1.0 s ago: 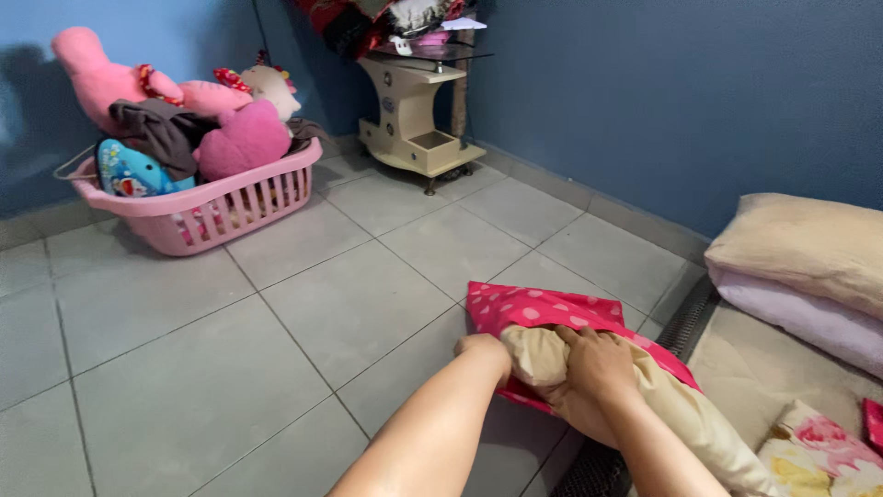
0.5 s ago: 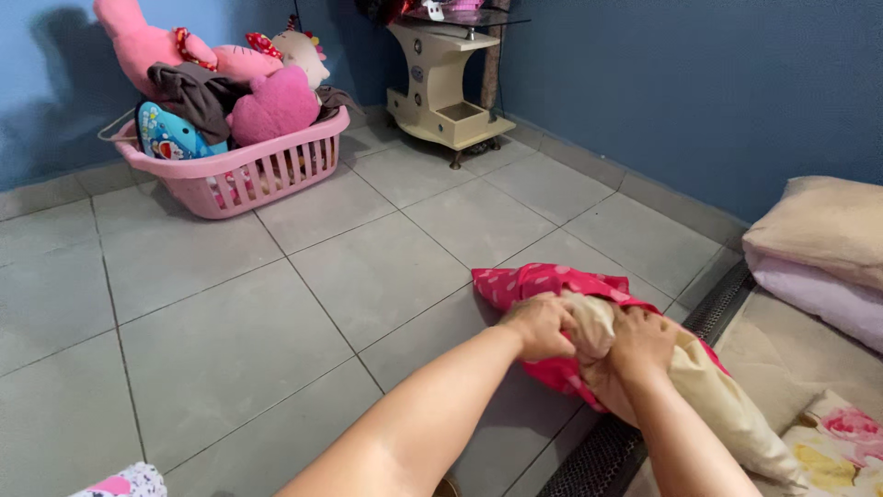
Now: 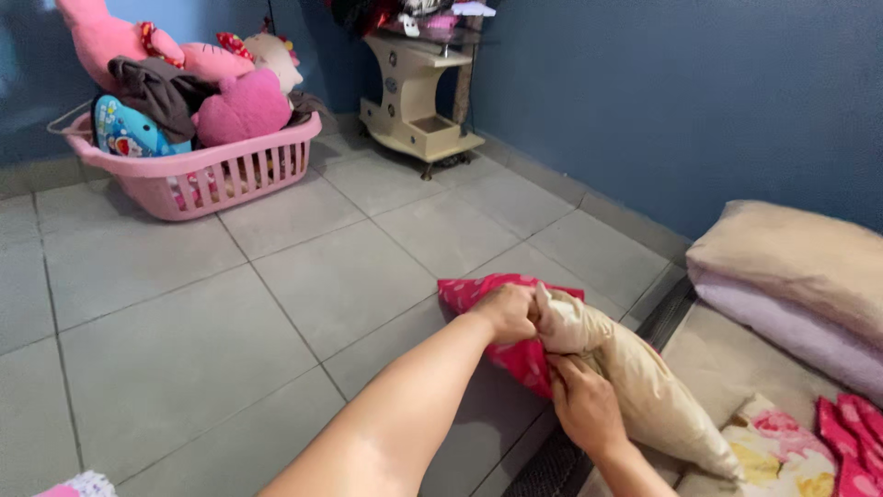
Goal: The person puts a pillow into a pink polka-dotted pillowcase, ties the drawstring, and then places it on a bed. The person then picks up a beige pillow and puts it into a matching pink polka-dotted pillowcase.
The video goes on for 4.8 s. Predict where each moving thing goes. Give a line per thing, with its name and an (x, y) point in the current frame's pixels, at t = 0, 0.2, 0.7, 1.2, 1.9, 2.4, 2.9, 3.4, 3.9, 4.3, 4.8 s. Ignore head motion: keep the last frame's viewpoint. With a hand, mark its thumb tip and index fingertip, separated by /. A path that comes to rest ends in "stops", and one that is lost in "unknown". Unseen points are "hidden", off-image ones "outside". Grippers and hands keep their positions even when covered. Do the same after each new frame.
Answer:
cream pillow: (637, 380) (649, 379) (695, 356) (685, 371) (647, 371) (664, 325) (580, 336) (555, 327) (610, 433) (660, 347) (659, 406)
pink polka-dotted pillowcase: (513, 345) (516, 349) (551, 345) (543, 368) (535, 358) (583, 369) (547, 337) (600, 380) (580, 348) (611, 394) (613, 423)
left hand: (529, 332)/(536, 322) (534, 332)/(545, 328) (581, 317)/(601, 302) (554, 356)/(556, 359) (543, 342)/(553, 333) (561, 339)/(540, 318) (648, 397)/(708, 337) (624, 344)/(660, 333) (704, 431)/(672, 388) (669, 383)/(652, 377) (615, 400)/(620, 406)
right hand: (555, 377)/(550, 359) (550, 362)/(552, 345) (604, 339)/(611, 329) (573, 361)/(578, 365) (586, 401)/(589, 417) (692, 373)/(704, 375) (673, 375)/(666, 367) (707, 366)/(686, 367) (648, 333)/(660, 341) (704, 332)/(709, 332) (630, 396)/(622, 390)

